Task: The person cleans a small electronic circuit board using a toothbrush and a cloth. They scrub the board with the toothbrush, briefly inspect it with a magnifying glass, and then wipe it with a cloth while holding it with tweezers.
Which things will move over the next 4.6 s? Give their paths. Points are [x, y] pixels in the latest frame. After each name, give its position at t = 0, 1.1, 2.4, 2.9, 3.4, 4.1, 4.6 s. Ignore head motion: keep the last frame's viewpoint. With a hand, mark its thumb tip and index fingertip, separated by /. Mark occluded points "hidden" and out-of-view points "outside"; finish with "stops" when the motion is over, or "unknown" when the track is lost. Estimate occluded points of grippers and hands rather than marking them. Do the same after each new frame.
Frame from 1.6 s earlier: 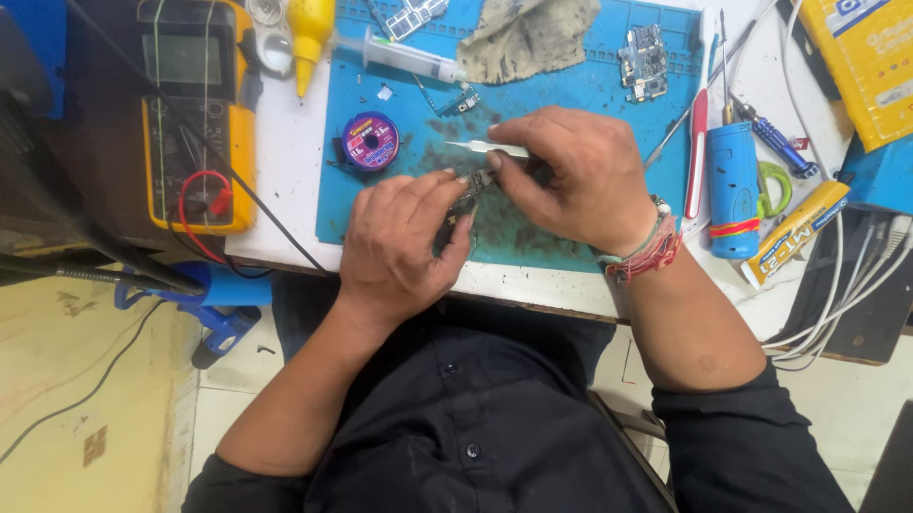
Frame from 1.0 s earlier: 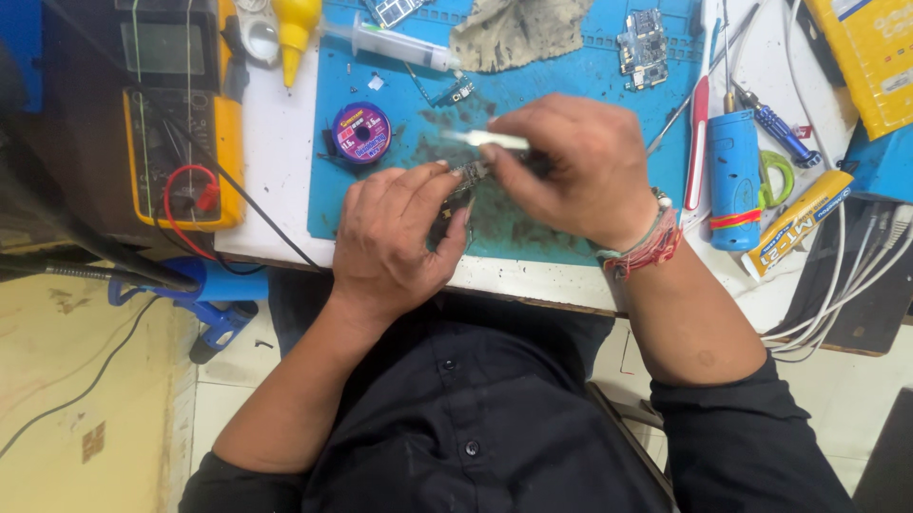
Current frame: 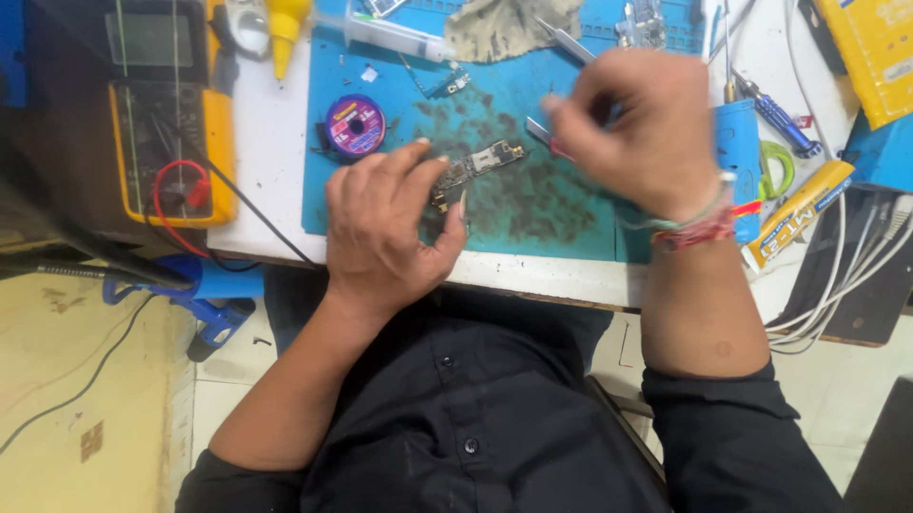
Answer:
small narrow circuit board: [478, 164] [469, 169] [466, 192] [475, 203] stops
red and white toothbrush: [713, 31] [612, 48] [582, 163] [563, 173] [564, 157] [569, 169] [595, 136]
left hand: [456, 209]/[439, 159] [453, 209]/[435, 163] [490, 240]/[436, 147] [483, 249]/[455, 151] stops
right hand: [550, 99]/[584, 120] [608, 70]/[620, 52] [512, 174]/[512, 155] [492, 202]/[487, 189] [502, 169]/[491, 160] [503, 204]/[496, 190] [537, 141]/[544, 127]

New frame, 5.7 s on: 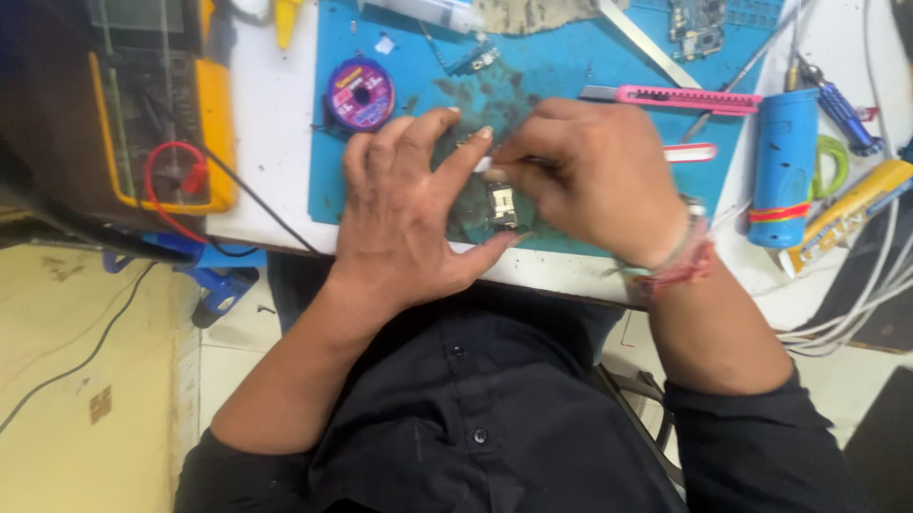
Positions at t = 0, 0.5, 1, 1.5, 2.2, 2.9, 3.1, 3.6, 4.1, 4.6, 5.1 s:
red and white toothbrush: [596, 158] [601, 163] [606, 152] [607, 156] [613, 157] [619, 162] [619, 159] [602, 158] [627, 145] [726, 130] [726, 130]
left hand: [507, 239]/[484, 134] [506, 244]/[482, 143] [507, 240]/[480, 138] [508, 241]/[463, 105] [505, 232]/[443, 102] [508, 231]/[441, 103] [506, 229]/[441, 103] [507, 230]/[447, 100] [508, 226]/[458, 102] [503, 228]/[500, 149] [503, 228]/[500, 156]
right hand: [498, 176]/[506, 164] [503, 178]/[517, 165] [513, 168]/[523, 157] [511, 172]/[519, 158] [509, 177]/[524, 164] [515, 170]/[527, 158] [517, 164]/[529, 153] [499, 163]/[523, 156] [532, 158]/[540, 147] [585, 85]/[584, 77] [573, 95]/[574, 85]

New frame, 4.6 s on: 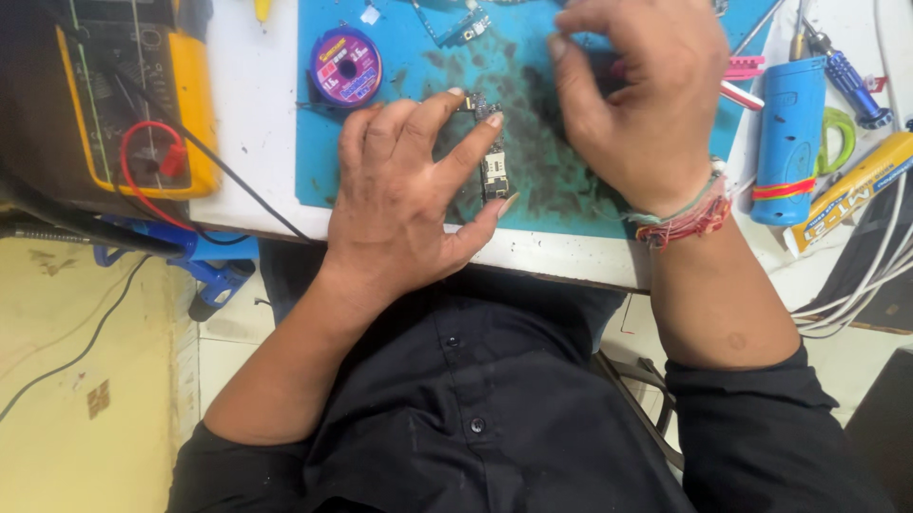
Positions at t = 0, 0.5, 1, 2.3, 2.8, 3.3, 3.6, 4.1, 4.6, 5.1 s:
small white magnifying glass: hidden hidden hidden hidden hidden outside outside [481, 104] [538, 75] [507, 127]
left hand: [498, 205]/[493, 121] [498, 206]/[494, 129] [500, 203]/[490, 129] [469, 197]/[449, 195] [458, 188]/[434, 185] [215, 4]/outside [218, 1]/outside [464, 119]/[426, 44] [466, 168]/[456, 84] [452, 176]/[456, 105]
right hand: [580, 50]/[579, 40] [567, 60]/[569, 48] [565, 58]/[566, 46] outside outside/[667, 2] outside/[666, 4] outside [493, 134]/[488, 95] [531, 113]/[546, 58] [512, 157]/[529, 110]

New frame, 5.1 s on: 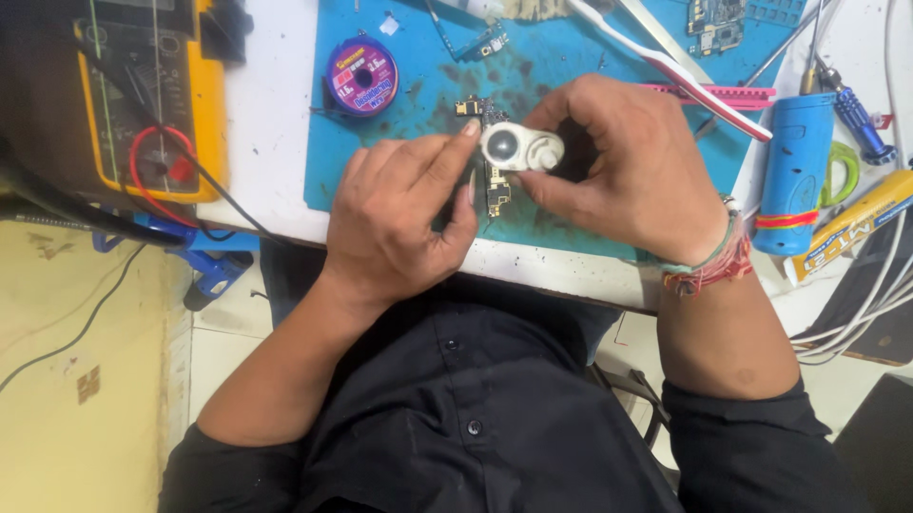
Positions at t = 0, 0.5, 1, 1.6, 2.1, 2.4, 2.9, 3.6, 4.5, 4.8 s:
small narrow circuit board: [495, 171] [495, 173] [495, 174] [496, 177] [496, 175] [494, 173] [494, 176] [482, 170] [479, 156] [484, 147]
small white magnifying glass: [522, 148] [519, 152] [519, 151] [518, 153] [518, 150] [518, 149] [520, 154] [620, 35] [606, 34] [609, 29]
left hand: [462, 188]/[471, 120] [464, 189]/[475, 122] [464, 191]/[473, 123] [462, 195]/[472, 125] [463, 193]/[473, 121] [465, 194]/[474, 120] [465, 198]/[476, 129] [486, 212]/[489, 134] [483, 202]/[482, 164] [488, 198]/[488, 164]
right hand: [524, 172]/[543, 128] [521, 179]/[543, 133] [518, 181]/[541, 133] [516, 180]/[539, 133] [517, 177]/[542, 132] [515, 175]/[542, 128] [522, 179]/[541, 137] [597, 60]/[645, 35] [582, 69]/[632, 12] [584, 64]/[635, 5]

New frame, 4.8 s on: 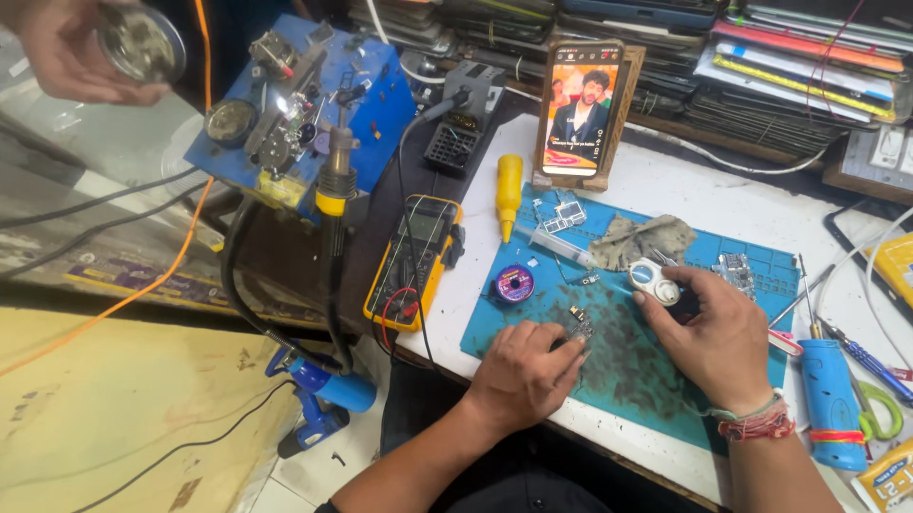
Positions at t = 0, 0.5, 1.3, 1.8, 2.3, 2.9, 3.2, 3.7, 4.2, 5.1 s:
right hand: [640, 297]/[667, 274] [639, 303]/[664, 278] [637, 302]/[656, 282] [634, 294]/[656, 279] [632, 294]/[653, 279] [631, 296]/[652, 281] [632, 295]/[652, 280] [634, 293]/[653, 279] [572, 270]/[576, 244] [613, 260]/[618, 244]

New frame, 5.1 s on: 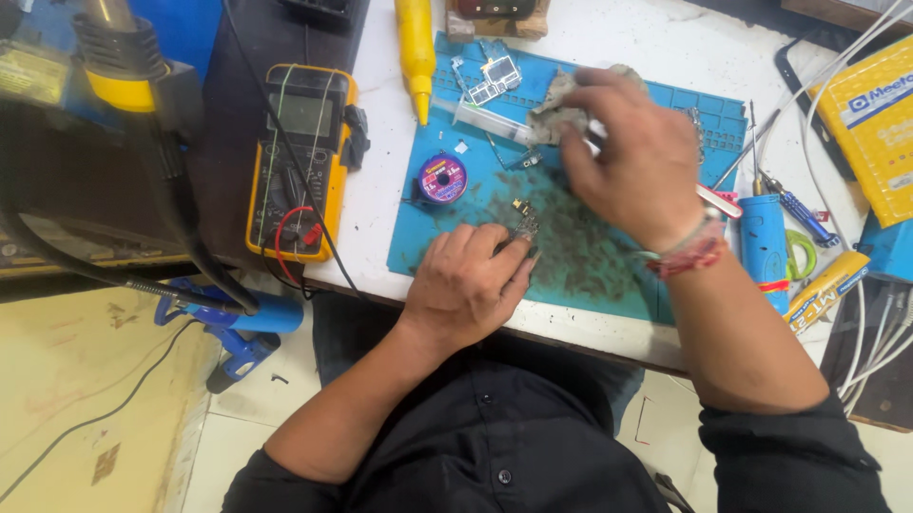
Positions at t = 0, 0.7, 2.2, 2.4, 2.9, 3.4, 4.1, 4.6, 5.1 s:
small narrow circuit board: [524, 229] [526, 230] [515, 248] [518, 249] [511, 240] stops
pink utility knife: [737, 194] [737, 194] [679, 192] [687, 185] [574, 215] [569, 225] [568, 228] stops
left hand: [528, 268]/[526, 245] [520, 267]/[527, 233] [522, 260]/[504, 240] stops
right hand: [565, 131]/[570, 109] [652, 143]/[655, 134] [650, 181]/[662, 178] [641, 167]/[638, 158] [555, 231]/[550, 218] [547, 238]/[536, 225] [544, 240]/[531, 225] [545, 243]/[535, 228] [550, 244]/[541, 232]

